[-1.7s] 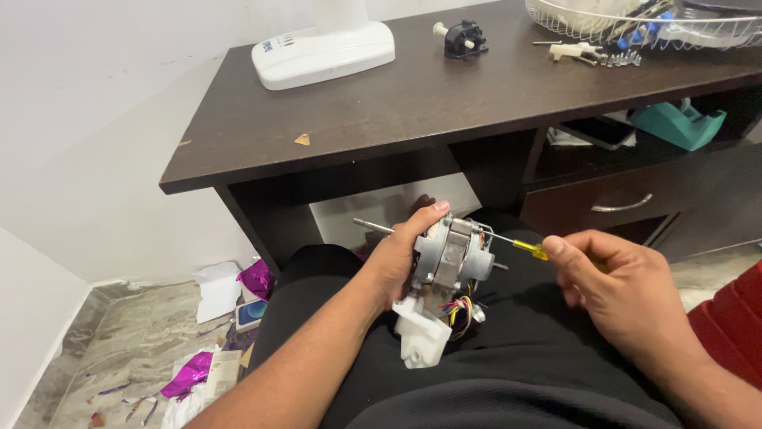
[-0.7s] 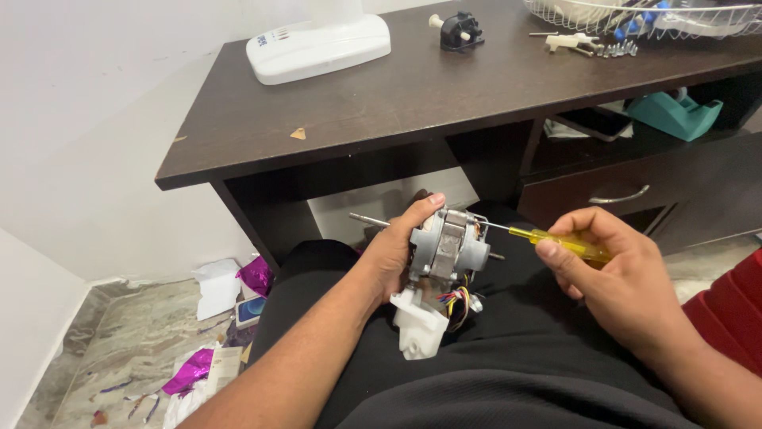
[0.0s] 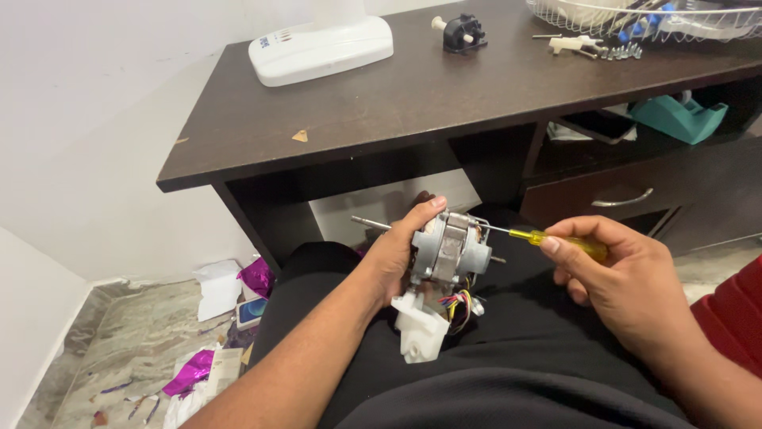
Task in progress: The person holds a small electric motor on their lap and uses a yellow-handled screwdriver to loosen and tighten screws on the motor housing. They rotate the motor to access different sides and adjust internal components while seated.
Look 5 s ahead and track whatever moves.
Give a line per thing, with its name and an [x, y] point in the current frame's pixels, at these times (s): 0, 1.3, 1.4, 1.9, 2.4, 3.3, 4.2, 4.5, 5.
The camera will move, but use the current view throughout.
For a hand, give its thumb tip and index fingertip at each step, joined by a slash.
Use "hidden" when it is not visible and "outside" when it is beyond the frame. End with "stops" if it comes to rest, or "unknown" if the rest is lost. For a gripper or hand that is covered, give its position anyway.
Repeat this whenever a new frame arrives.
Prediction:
small electric motor with white plastic bracket: [450, 251] [451, 253] [449, 251] [452, 253] [452, 252] [447, 252] [451, 262] [458, 269] [462, 267]
yellow-handled screwdriver: [538, 238] [539, 243] [537, 242] [538, 245] [537, 244] [531, 245] [545, 251] [549, 263] [572, 277]
left hand: [437, 201]/[459, 234] [438, 203]/[460, 232] [434, 203]/[459, 231] [441, 203]/[460, 241] [438, 204]/[461, 238] [436, 204]/[460, 235] [443, 212]/[467, 240] [450, 216]/[472, 247] [454, 211]/[480, 243]
right hand: [553, 246]/[549, 241] [557, 242]/[549, 254] [548, 231]/[537, 239] [550, 240]/[547, 257] [549, 241]/[545, 249] [531, 251]/[534, 245] [557, 270]/[558, 247] [556, 276]/[554, 255] [575, 261]/[583, 290]

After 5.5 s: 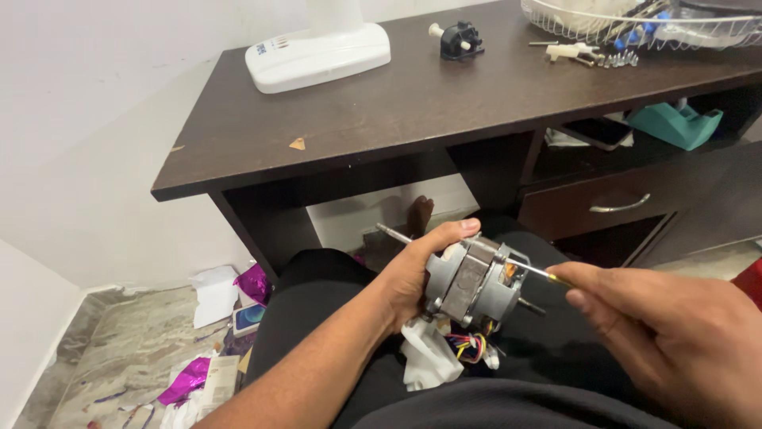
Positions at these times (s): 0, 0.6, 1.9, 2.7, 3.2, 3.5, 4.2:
small electric motor with white plastic bracket: [470, 282] [466, 277] [369, 224] [377, 230] [368, 225] [377, 225] [376, 226]
yellow-handled screwdriver: [558, 279] [571, 293] [505, 244] hidden hidden [507, 77] [468, 84]
left hand: [468, 221]/[485, 260] [461, 219]/[483, 252] [350, 203]/[412, 199] [338, 190]/[422, 194] [338, 189]/[409, 174] [346, 188]/[423, 174] [340, 189]/[411, 183]
right hand: [574, 302]/[556, 269] [584, 271]/[524, 283] [513, 245]/[517, 250] [500, 229]/[500, 226] [520, 229]/[524, 232] [520, 84]/[524, 40] [557, 35]/[553, 35]

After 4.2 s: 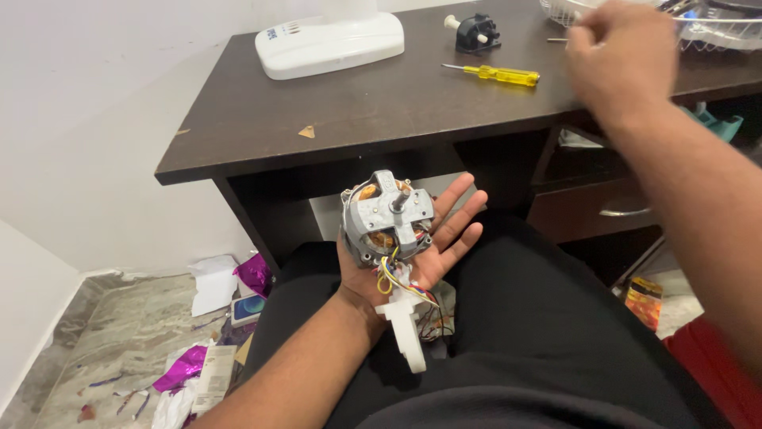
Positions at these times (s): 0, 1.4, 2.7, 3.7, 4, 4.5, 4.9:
small electric motor with white plastic bracket: [387, 223] [397, 228] [386, 230] [392, 231] [395, 233] stops
long metal screw: hidden [596, 63] [395, 247] [402, 250] [406, 250] stops
left hand: [351, 182]/[426, 180] [355, 190]/[444, 182] [356, 203]/[418, 209] [359, 213]/[419, 212] [369, 208]/[423, 214] [364, 214]/[416, 216] [368, 213]/[415, 218]
right hand: [583, 33]/[578, 33] [612, 69]/[629, 61] [423, 244]/[419, 232] [424, 248]/[422, 237] [429, 253]/[427, 242] [422, 253]/[416, 235] [429, 248]/[425, 243]

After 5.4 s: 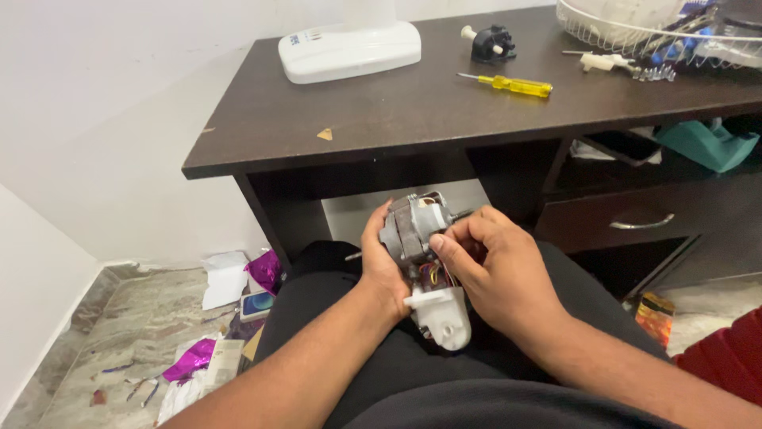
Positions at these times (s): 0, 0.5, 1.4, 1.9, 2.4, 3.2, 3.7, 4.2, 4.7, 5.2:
left hand: [386, 201]/[426, 210] [383, 205]/[432, 209] [387, 200]/[432, 210] [386, 202]/[430, 207] [388, 202]/[430, 209] [386, 204]/[433, 211] [387, 201]/[432, 209] [389, 203]/[430, 210] [387, 200]/[429, 205] [391, 207]/[456, 208]
right hand: [438, 245]/[449, 255] [439, 248]/[443, 239] [441, 242]/[449, 246] [440, 248]/[444, 245] [437, 250]/[444, 246] [439, 251]/[443, 244] [437, 249]/[446, 249] [437, 243]/[449, 248] [438, 245]/[446, 243] [568, 91]/[546, 96]

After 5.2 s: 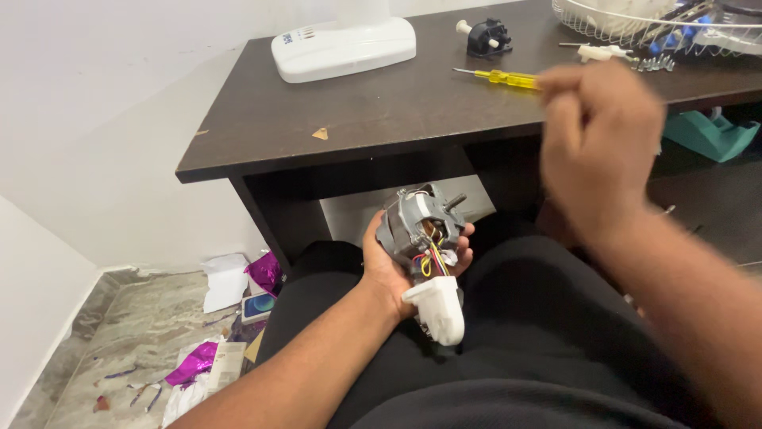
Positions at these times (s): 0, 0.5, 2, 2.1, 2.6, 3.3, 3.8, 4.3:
small electric motor with white plastic bracket: [419, 228] [414, 226] [423, 239] [424, 237] [432, 242] [446, 251] stops
yellow-handled screwdriver: [502, 77] [510, 92] [502, 263] [502, 263] [516, 273] [540, 294] [542, 300] [546, 299]
long metal screw: hidden hidden [420, 263] [420, 262] [429, 267] [453, 279] [456, 278] [460, 277]
left hand: [390, 208]/[456, 209] [383, 202]/[450, 206] [396, 193]/[463, 218] [396, 194]/[460, 215] [404, 196]/[466, 218] [431, 199]/[481, 228] [432, 200]/[477, 232] [435, 201]/[476, 233]
right hand: [568, 89]/[545, 95] [543, 101]/[551, 96] [539, 257]/[550, 256] [539, 258]/[549, 254] [543, 279]/[564, 273] [553, 306]/[565, 280] [552, 319]/[567, 289] [555, 312]/[568, 291]

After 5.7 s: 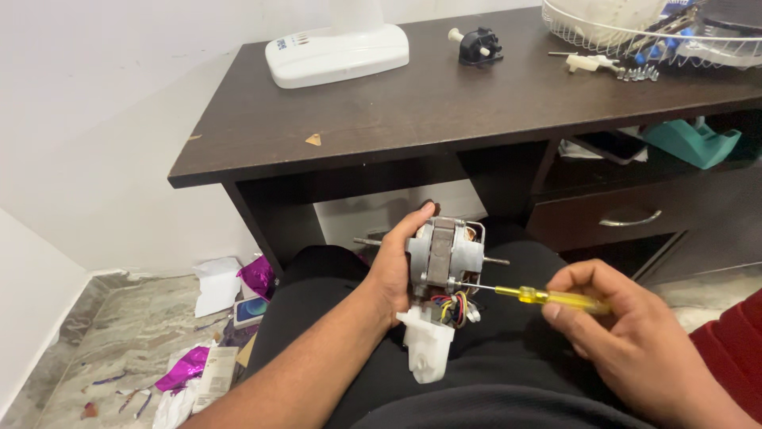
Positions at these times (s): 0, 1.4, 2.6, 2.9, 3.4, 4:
small electric motor with white plastic bracket: [445, 254] [448, 259] [452, 260] [451, 260] [454, 265] [458, 267]
yellow-handled screwdriver: [537, 296] [535, 301] [535, 303] [538, 312] [539, 315] [531, 313]
long metal screw: [454, 281] [459, 288] [462, 288] [461, 289] [463, 293] [466, 297]
left hand: [427, 207]/[462, 237] [431, 209]/[464, 237] [438, 210]/[467, 238] [435, 211]/[468, 240] [438, 216]/[469, 240] [444, 218]/[474, 243]
right hand: [552, 304]/[557, 297] [544, 316]/[546, 309] [551, 316]/[554, 319] [537, 321]/[546, 302] [531, 322]/[541, 306] [551, 322]/[555, 328]

